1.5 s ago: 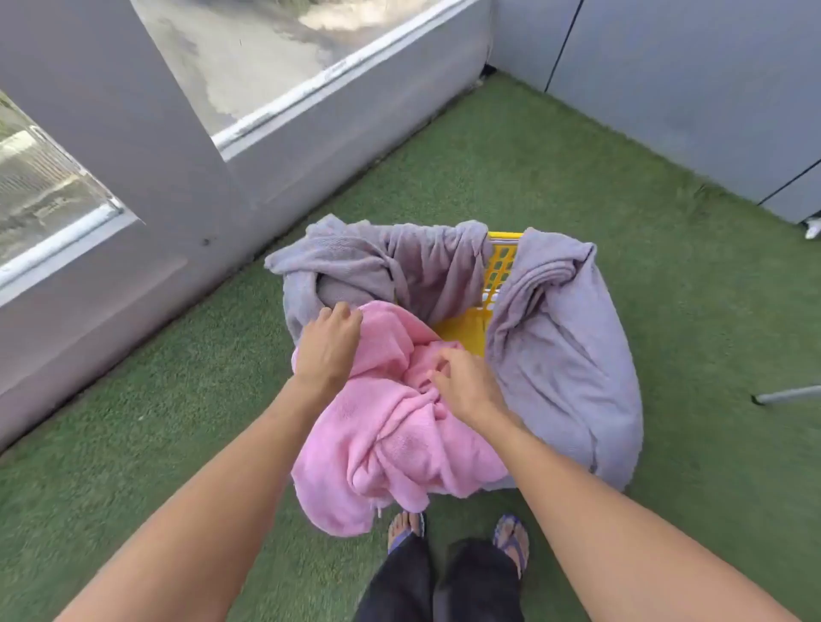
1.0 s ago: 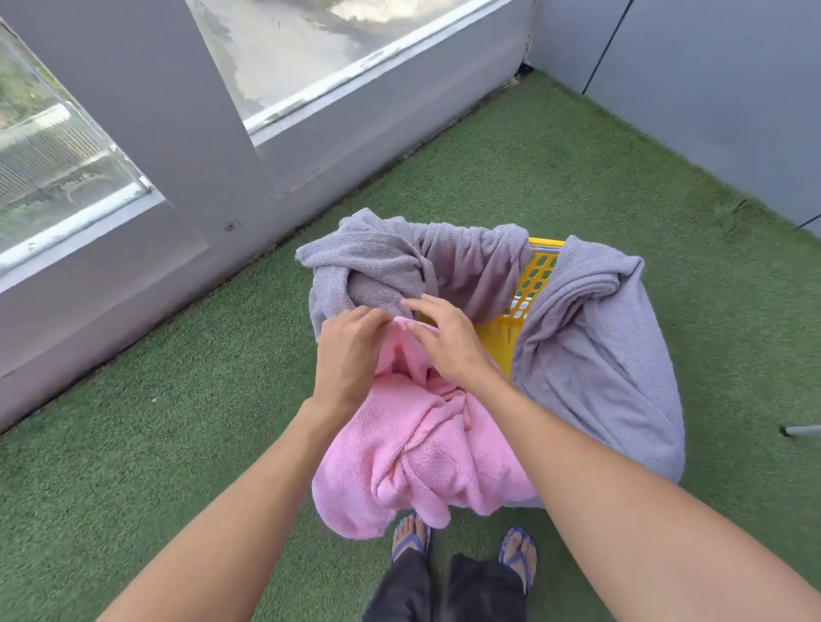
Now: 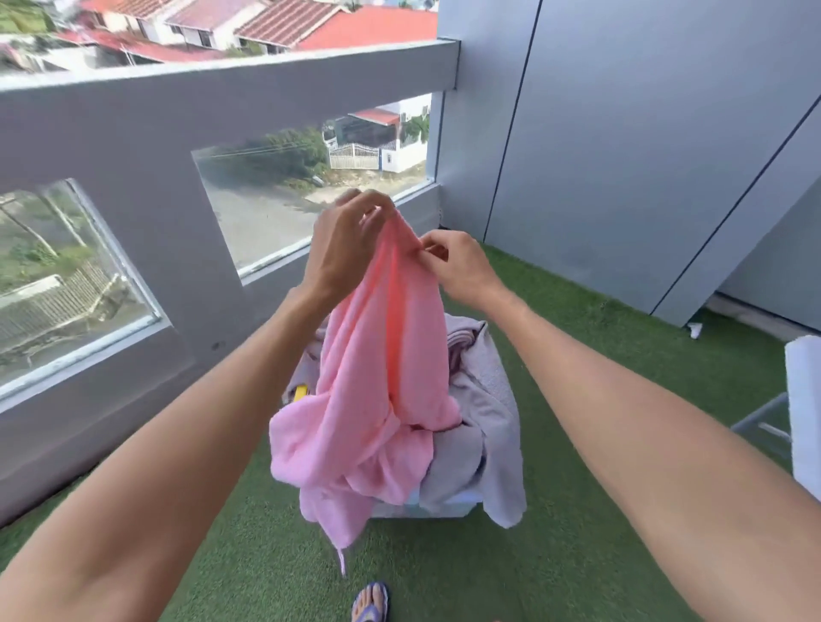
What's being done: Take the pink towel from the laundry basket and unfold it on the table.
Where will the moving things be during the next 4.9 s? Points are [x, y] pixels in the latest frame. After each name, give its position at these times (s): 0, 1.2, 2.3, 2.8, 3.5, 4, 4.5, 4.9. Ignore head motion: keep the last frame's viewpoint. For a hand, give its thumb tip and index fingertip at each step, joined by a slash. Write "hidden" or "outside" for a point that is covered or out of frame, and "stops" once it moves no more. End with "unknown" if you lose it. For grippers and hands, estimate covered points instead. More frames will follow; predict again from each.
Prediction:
pink towel: [378, 378] outside outside [820, 252] outside outside [812, 181] [811, 167]
left hand: [385, 210]/[391, 210] outside outside outside outside [816, 115]/[817, 119] outside outside
right hand: [416, 251]/[413, 257] outside outside outside outside outside outside outside

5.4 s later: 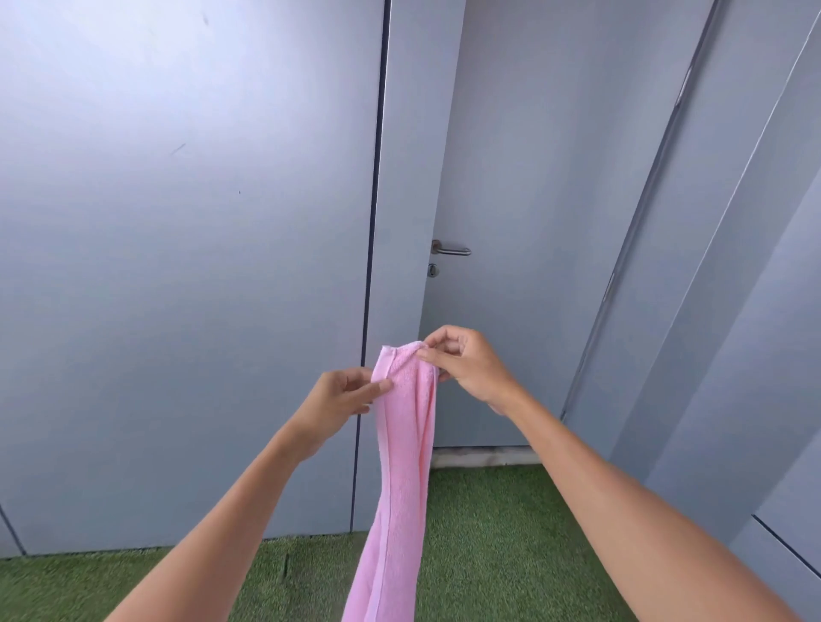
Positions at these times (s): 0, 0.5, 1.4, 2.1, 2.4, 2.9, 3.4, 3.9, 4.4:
pink towel: [400, 494] [408, 505] [405, 526] [421, 538] [424, 541] [433, 564] [435, 606] outside outside
left hand: [394, 384]/[387, 396] [428, 402]/[394, 418] [446, 411]/[405, 422] [463, 412]/[428, 424] [454, 429]/[415, 435] [426, 436]/[407, 443] [438, 488]/[415, 486] outside outside
right hand: [418, 352]/[421, 354] [441, 365]/[443, 362] [455, 399]/[458, 398] [466, 422]/[455, 410] [467, 420]/[466, 418] [491, 444]/[478, 424] [496, 480]/[499, 476] outside outside

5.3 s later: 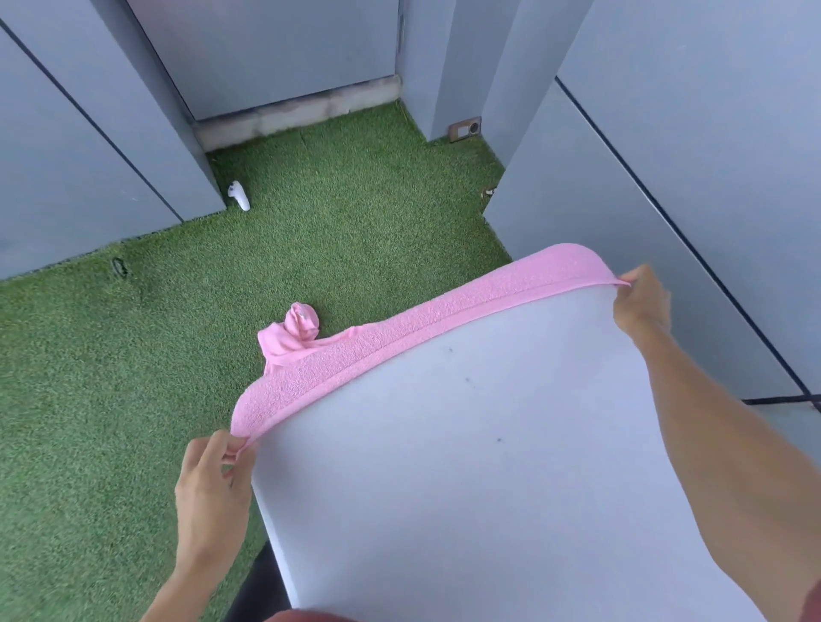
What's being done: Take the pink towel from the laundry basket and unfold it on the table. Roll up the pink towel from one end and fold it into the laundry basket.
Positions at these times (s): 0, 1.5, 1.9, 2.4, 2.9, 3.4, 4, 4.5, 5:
pink towel: [391, 331] outside outside outside outside outside outside outside outside
left hand: [249, 448]/[249, 454] outside outside outside outside outside outside outside outside
right hand: [630, 287]/[625, 285] outside outside outside outside outside outside outside outside

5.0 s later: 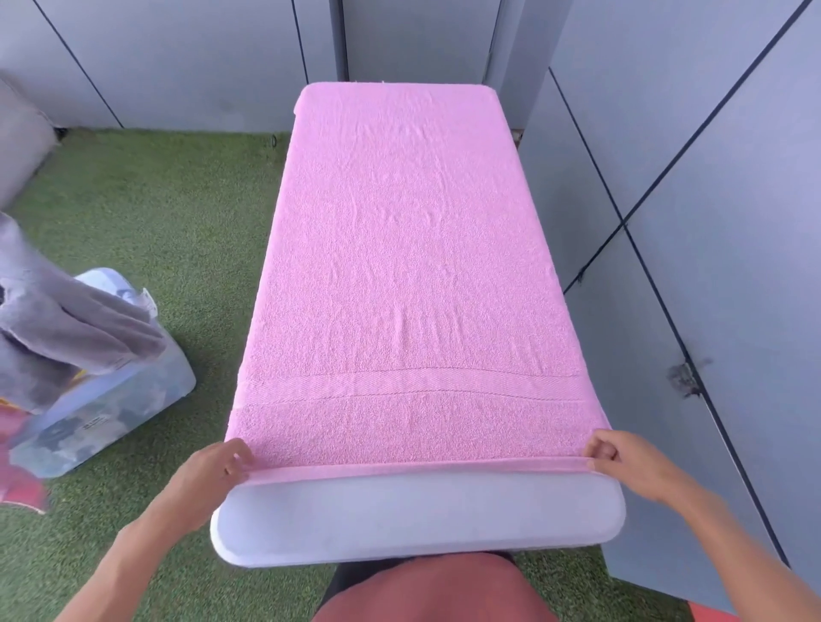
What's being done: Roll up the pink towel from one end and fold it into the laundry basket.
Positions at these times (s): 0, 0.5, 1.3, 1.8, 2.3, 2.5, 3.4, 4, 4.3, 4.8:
left hand: [241, 473]/[250, 468] [233, 511]/[244, 480] [233, 475]/[240, 470] [237, 507]/[245, 474] [224, 507]/[237, 488] [222, 502]/[240, 483] [237, 493]/[248, 463] [245, 474]/[249, 467] [239, 493]/[255, 467] [237, 475]/[253, 459]
right hand: [593, 469]/[593, 468] [593, 479]/[584, 467] [597, 466]/[597, 466] [591, 486]/[589, 464] [616, 482]/[604, 476] [608, 470]/[602, 472] [594, 470]/[584, 446] [594, 455]/[598, 451] [595, 471]/[587, 459] [610, 468]/[592, 454]

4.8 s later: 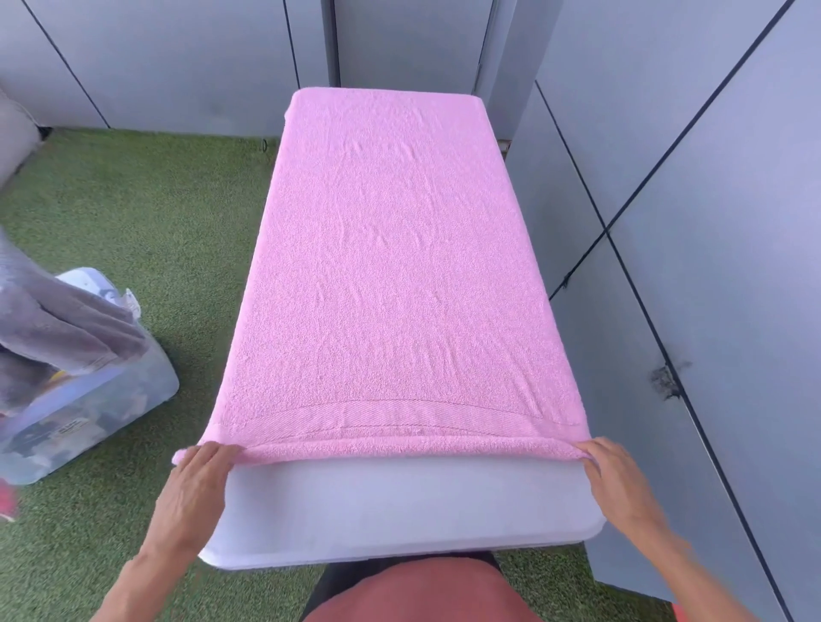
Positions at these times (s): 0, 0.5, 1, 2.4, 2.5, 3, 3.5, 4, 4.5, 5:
left hand: [219, 474]/[236, 458] [226, 471]/[230, 456] [226, 455]/[239, 442] [229, 460]/[240, 441] [231, 454]/[233, 431] [237, 440]/[242, 427] [235, 438]/[247, 430] [242, 463]/[247, 427] [233, 444]/[243, 435] [244, 464]/[248, 425]
right hand: [592, 465]/[575, 452] [584, 458]/[574, 448] [587, 451]/[571, 437] [569, 448]/[557, 440] [565, 437]/[561, 418] [556, 453]/[556, 425] [575, 447]/[567, 450] [555, 457]/[561, 426] [572, 457]/[567, 453] [564, 458]/[564, 429]

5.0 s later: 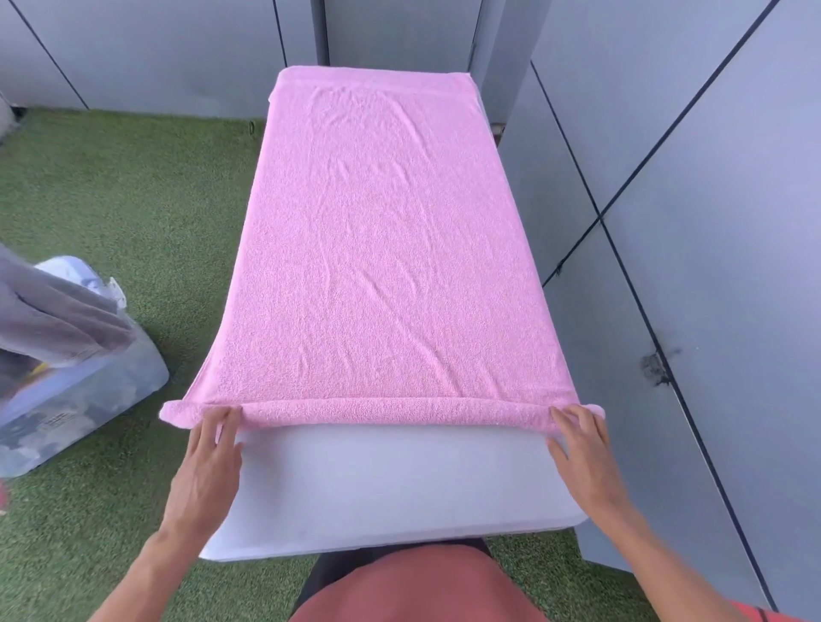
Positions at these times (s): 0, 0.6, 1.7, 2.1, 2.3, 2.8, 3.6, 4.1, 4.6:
left hand: [235, 458]/[237, 418] [230, 413]/[234, 399] [222, 404]/[233, 399] [237, 417]/[244, 395] [231, 416]/[237, 403] [228, 392]/[234, 385] [232, 397]/[238, 388] [228, 402]/[238, 390] [224, 419]/[235, 401]
right hand: [556, 447]/[556, 418] [559, 420]/[559, 402] [547, 396]/[540, 392] [549, 405]/[537, 381] [556, 403]/[539, 393] [548, 384]/[543, 383] [558, 373]/[541, 360] [548, 380]/[537, 374] [550, 387]/[533, 373]

